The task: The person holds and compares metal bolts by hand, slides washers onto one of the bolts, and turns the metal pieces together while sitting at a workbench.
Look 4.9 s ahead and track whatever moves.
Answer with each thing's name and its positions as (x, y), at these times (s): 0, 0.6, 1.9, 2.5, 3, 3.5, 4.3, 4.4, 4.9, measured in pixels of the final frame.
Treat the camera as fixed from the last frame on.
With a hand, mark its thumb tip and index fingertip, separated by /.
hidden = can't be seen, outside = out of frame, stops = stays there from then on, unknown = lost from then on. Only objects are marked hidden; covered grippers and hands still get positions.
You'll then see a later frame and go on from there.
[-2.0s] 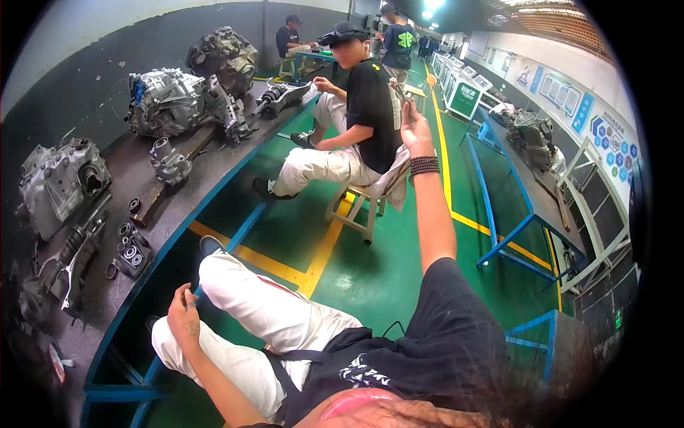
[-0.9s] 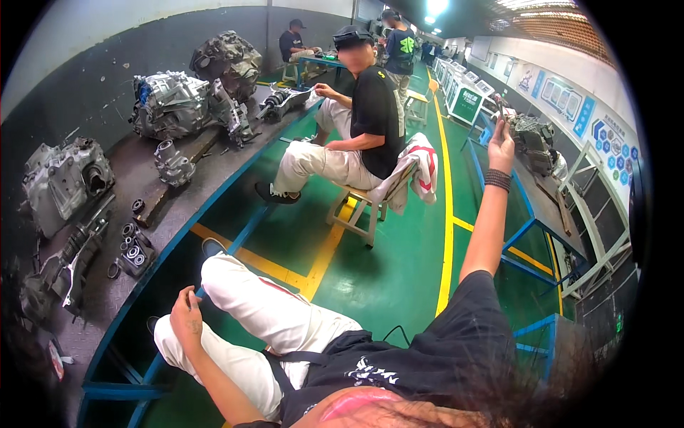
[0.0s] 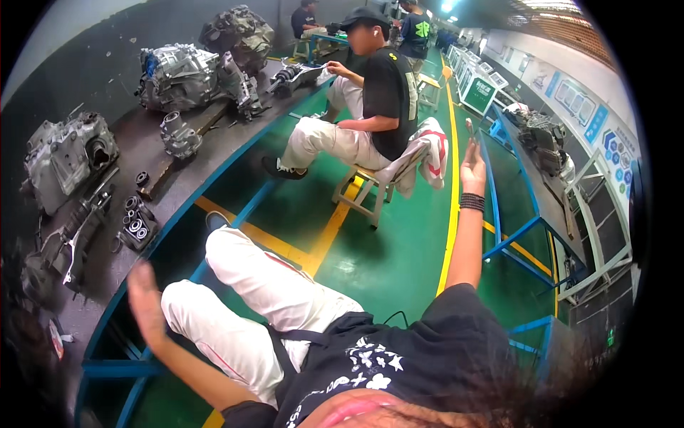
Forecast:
long metal bolt: (470, 135) (427, 152) (125, 147) (107, 156) (103, 156) (135, 223) (152, 238) (151, 243) (152, 254)
long metal bolt: (472, 137) (429, 154) (125, 149) (108, 158) (104, 158) (138, 226) (152, 244) (149, 247) (151, 257)
left hand: (164, 274)/(165, 261) (169, 396)/(173, 394) (212, 298)/(210, 292) (212, 312)/(215, 300) (209, 313)/(212, 298) (166, 284)/(156, 275) (140, 253)/(135, 248) (138, 253)/(133, 249) (140, 254)/(130, 252)
right hand: (473, 140)/(470, 135) (433, 150)/(432, 142) (129, 143)/(126, 144) (109, 147)/(108, 145) (100, 154)/(99, 150) (134, 208)/(131, 211) (155, 233)/(149, 227) (155, 233)/(148, 229) (155, 255)/(154, 255)

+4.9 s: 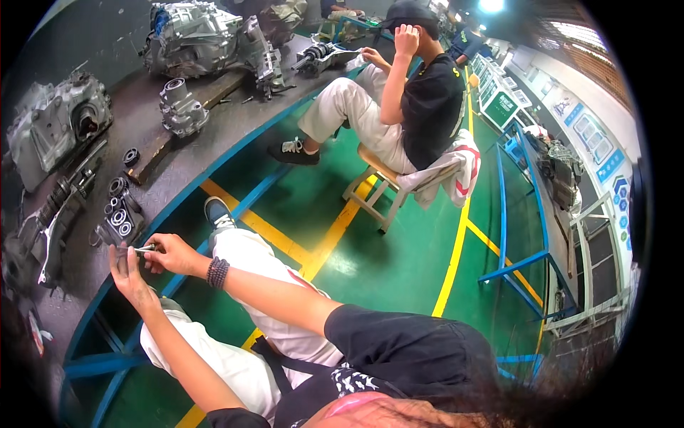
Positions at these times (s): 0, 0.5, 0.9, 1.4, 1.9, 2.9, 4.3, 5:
long metal bolt: (143, 248) (130, 247) (132, 249) (128, 255) (136, 250) (133, 238) (150, 249) (150, 247)
long metal bolt: (141, 251) (128, 250) (130, 252) (125, 259) (128, 261) (144, 257) (134, 261) (135, 262)
left hand: (128, 247)/(117, 242) (134, 241)/(138, 232) (132, 242)/(139, 233) (120, 249)/(126, 236) (118, 251)/(126, 239) (121, 247)/(134, 235) (143, 249)/(143, 243) (141, 249)/(143, 244)
right hand: (147, 250)/(146, 249) (144, 242)/(146, 255) (147, 240)/(149, 257) (144, 259)/(143, 262) (145, 248)/(144, 243) (149, 224)/(146, 227) (150, 232)/(148, 234) (153, 228)/(148, 220)

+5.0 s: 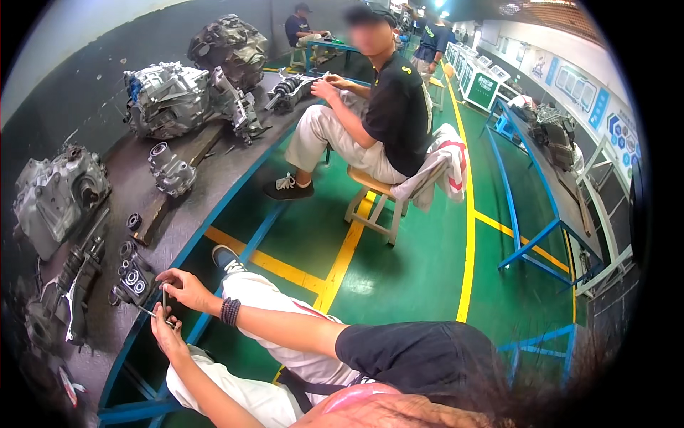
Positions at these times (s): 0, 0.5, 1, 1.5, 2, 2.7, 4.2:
left hand: (158, 303)/(159, 299) (153, 305)/(154, 302) (151, 308)/(153, 305) (142, 299)/(149, 297) (158, 299)/(159, 292) (150, 304)/(152, 300) (152, 306)/(154, 301)
right hand: (164, 283)/(159, 277) (164, 288)/(157, 279) (169, 295)/(158, 285) (172, 308)/(166, 305) (171, 305)/(169, 302) (167, 298)/(164, 301) (169, 300)/(170, 303)

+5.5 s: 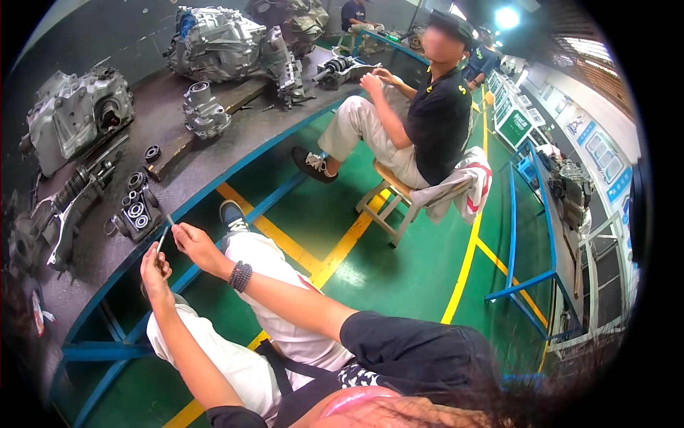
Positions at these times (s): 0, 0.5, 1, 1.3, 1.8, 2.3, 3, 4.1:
long metal bolt: (171, 223) (158, 231) (172, 231) (160, 237) (165, 245) (159, 251) (158, 254) (166, 245)
long metal bolt: (161, 240) (152, 250) (156, 247) (151, 255) (149, 257) (146, 260) (151, 261) (153, 256)
left hand: (152, 245)/(157, 239) (150, 246)/(153, 244) (142, 237)/(160, 246) (136, 241)/(156, 250) (135, 242)/(152, 250) (133, 245)/(150, 251) (140, 245)/(151, 247) (145, 246)/(152, 242)
right hand: (175, 224)/(180, 243) (172, 234)/(178, 248) (176, 231)/(179, 247) (169, 243)/(173, 254) (168, 246)/(177, 254) (166, 251)/(174, 258) (165, 254)/(175, 262) (174, 237)/(179, 254)

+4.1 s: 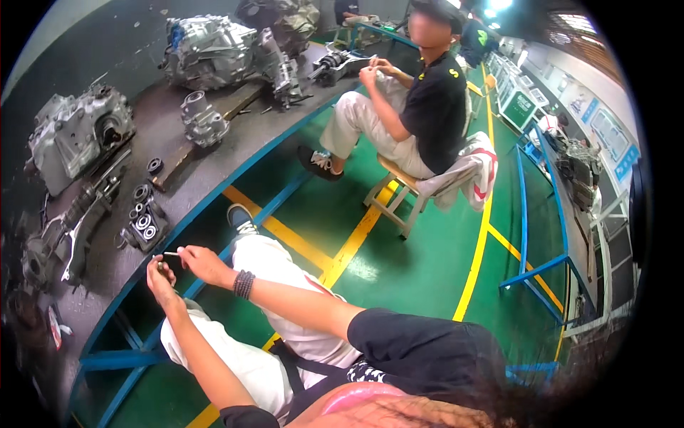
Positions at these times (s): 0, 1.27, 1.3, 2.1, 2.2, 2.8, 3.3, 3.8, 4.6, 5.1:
long metal bolt: (173, 254) (161, 252) (161, 255) (162, 254) (162, 252) (178, 246) (182, 239) (176, 239) (183, 233) (181, 234)
long metal bolt: (161, 265) (161, 263) (161, 264) (159, 263) (159, 262) (166, 259) (172, 260) stops
left hand: (153, 257)/(160, 252) (150, 256)/(158, 253) (149, 257)/(158, 253) (145, 254)/(150, 247) (143, 256)/(148, 248) (154, 253)/(162, 246) (166, 253)/(175, 250) (166, 257)/(178, 256) (171, 254)/(181, 251) (178, 255)/(181, 250)
right hand: (181, 245)/(186, 261) (176, 250)/(175, 258) (177, 250)/(175, 256) (175, 245)/(172, 244) (176, 243)/(173, 240) (177, 247)/(175, 237) (177, 249)/(173, 233) (175, 254)/(167, 244) (178, 246)/(170, 238) (177, 247)/(168, 238)

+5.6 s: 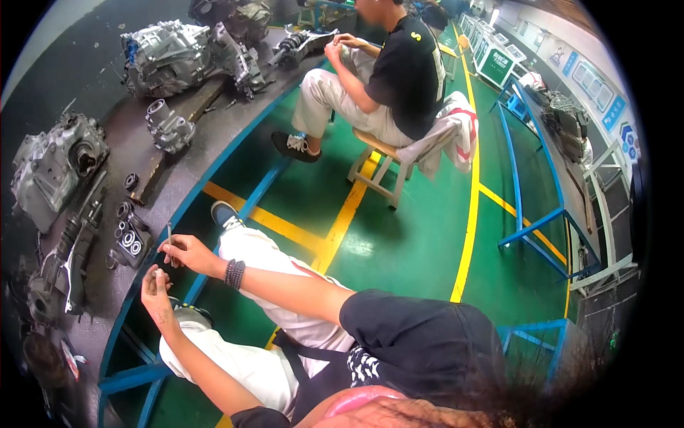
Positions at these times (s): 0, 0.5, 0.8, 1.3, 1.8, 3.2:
long metal bolt: (169, 236) (163, 260) (157, 268) (157, 281) (159, 280) (180, 282)
long metal bolt: (159, 275) (150, 292) (154, 297) (157, 298) (153, 295) (175, 283)
left hand: (157, 266)/(158, 262) (126, 280)/(133, 272) (137, 277)/(136, 277) (137, 276)/(146, 271) (153, 271)/(158, 269) (160, 266)/(160, 252)
right hand: (166, 243)/(161, 247) (171, 268)/(158, 255) (169, 275)/(154, 268) (166, 278)/(169, 283) (161, 276)/(162, 276) (190, 285)/(189, 293)

